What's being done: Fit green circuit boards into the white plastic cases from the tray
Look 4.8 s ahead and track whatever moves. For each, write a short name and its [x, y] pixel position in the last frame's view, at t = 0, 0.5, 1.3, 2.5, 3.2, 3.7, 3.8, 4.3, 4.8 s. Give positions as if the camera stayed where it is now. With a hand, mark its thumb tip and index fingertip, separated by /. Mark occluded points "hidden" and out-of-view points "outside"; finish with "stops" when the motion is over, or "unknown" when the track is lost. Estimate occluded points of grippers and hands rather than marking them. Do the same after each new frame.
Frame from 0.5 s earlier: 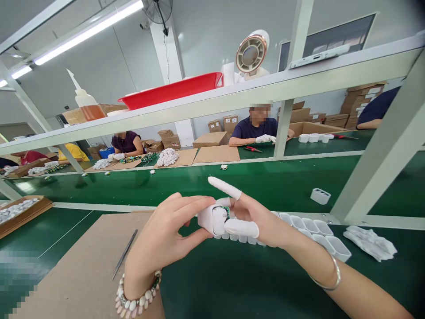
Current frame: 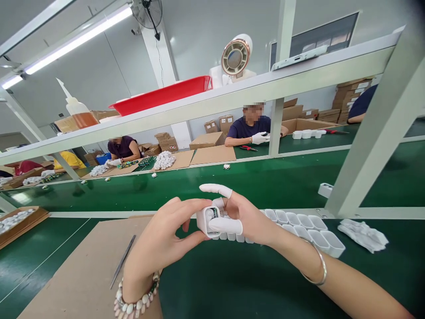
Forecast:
white plastic case: [208, 222] [203, 231] [196, 204] [197, 208] [204, 216] [205, 207] [201, 203] [221, 199] [241, 205]
green circuit board with white insert: [212, 218] [204, 231] [201, 204] [201, 207] [204, 216] [206, 207] [202, 203] [222, 198] [242, 203]
left hand: [206, 230]/[213, 205] [203, 243]/[208, 216] [200, 214]/[198, 194] [203, 222]/[201, 196] [205, 237]/[206, 203] [196, 204]/[194, 192] [196, 203]/[194, 193] [200, 204]/[198, 196] [194, 208]/[191, 218]
right hand: [211, 226]/[202, 188] [212, 218]/[207, 186] [214, 241]/[209, 187] [216, 230]/[208, 189] [220, 241]/[216, 191] [212, 290]/[198, 285] outside [227, 299]/[216, 301] [226, 301]/[215, 309]

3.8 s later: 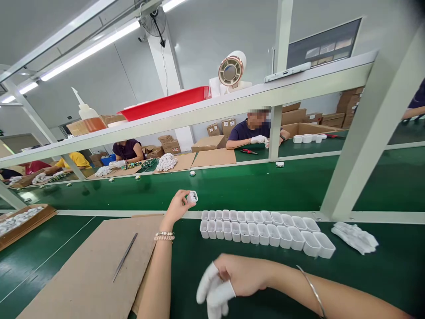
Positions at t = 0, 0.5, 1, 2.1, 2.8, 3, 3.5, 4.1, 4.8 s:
white plastic case: [192, 197] [214, 198] [229, 202] stops
green circuit board with white insert: [193, 197] [215, 197] [230, 200] stops
left hand: [195, 204]/[193, 195] [199, 205]/[198, 198] [193, 209]/[191, 219] [200, 219]/[198, 226] stops
right hand: [213, 312]/[201, 313] [220, 292]/[211, 294] [218, 292]/[209, 301] [219, 293]/[212, 299] [219, 292]/[212, 300] [218, 293]/[211, 300] [218, 292]/[212, 300] [216, 290]/[208, 299] [215, 290]/[207, 299]

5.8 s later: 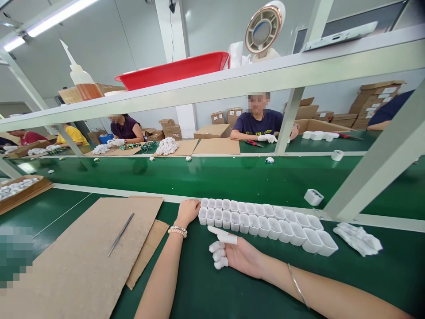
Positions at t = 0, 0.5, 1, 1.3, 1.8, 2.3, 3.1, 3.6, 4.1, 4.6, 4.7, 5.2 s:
right hand: [218, 235]/[207, 228] [218, 232]/[209, 227] [215, 236]/[207, 226] [213, 245]/[207, 216] [220, 225]/[220, 206] [221, 224]/[220, 212] [235, 228]/[236, 217] [248, 238]/[244, 212] [272, 235]/[261, 221] [280, 231]/[265, 220] [281, 231]/[266, 220] [288, 229]/[270, 219]

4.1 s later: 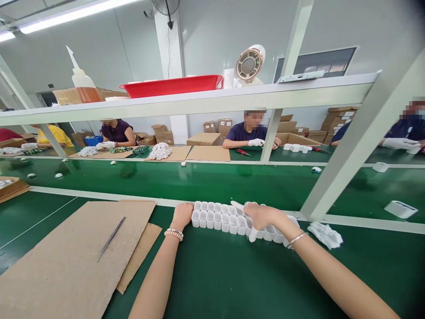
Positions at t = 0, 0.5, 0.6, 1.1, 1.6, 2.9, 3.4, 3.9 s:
right hand: [258, 233]/[249, 221] [265, 230]/[252, 221] [266, 229]/[253, 221] [272, 228]/[256, 220] [282, 232]/[262, 221] [304, 246]/[280, 218] [296, 251]/[277, 210] [297, 213]/[286, 204]

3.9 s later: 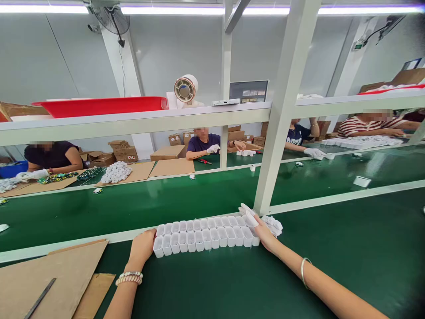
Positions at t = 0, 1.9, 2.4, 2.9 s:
left hand: [155, 235]/[156, 238] [156, 235]/[156, 239] [156, 234]/[155, 239] [152, 224]/[152, 237]

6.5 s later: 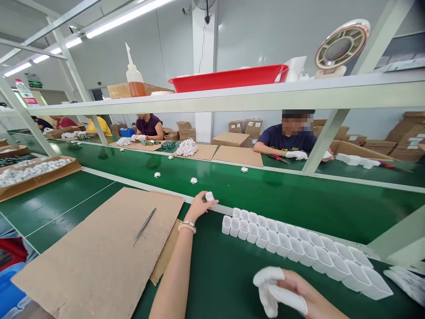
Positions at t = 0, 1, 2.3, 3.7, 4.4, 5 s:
white plastic case: [210, 197] [178, 181] [261, 208] [267, 214] [287, 222] [264, 206]
green circuit board with white insert: [193, 181] [204, 181] [303, 216] [325, 216] [314, 223] [283, 205]
left hand: [218, 201]/[212, 197] [186, 188]/[183, 173] [246, 208]/[267, 195] [280, 231]/[281, 206] [303, 239]/[299, 212] [266, 214]/[272, 199]
right hand: [268, 282]/[257, 286] [201, 177]/[201, 175] [294, 231]/[289, 211] [312, 238]/[299, 200] [304, 230]/[276, 176] [270, 209]/[262, 191]

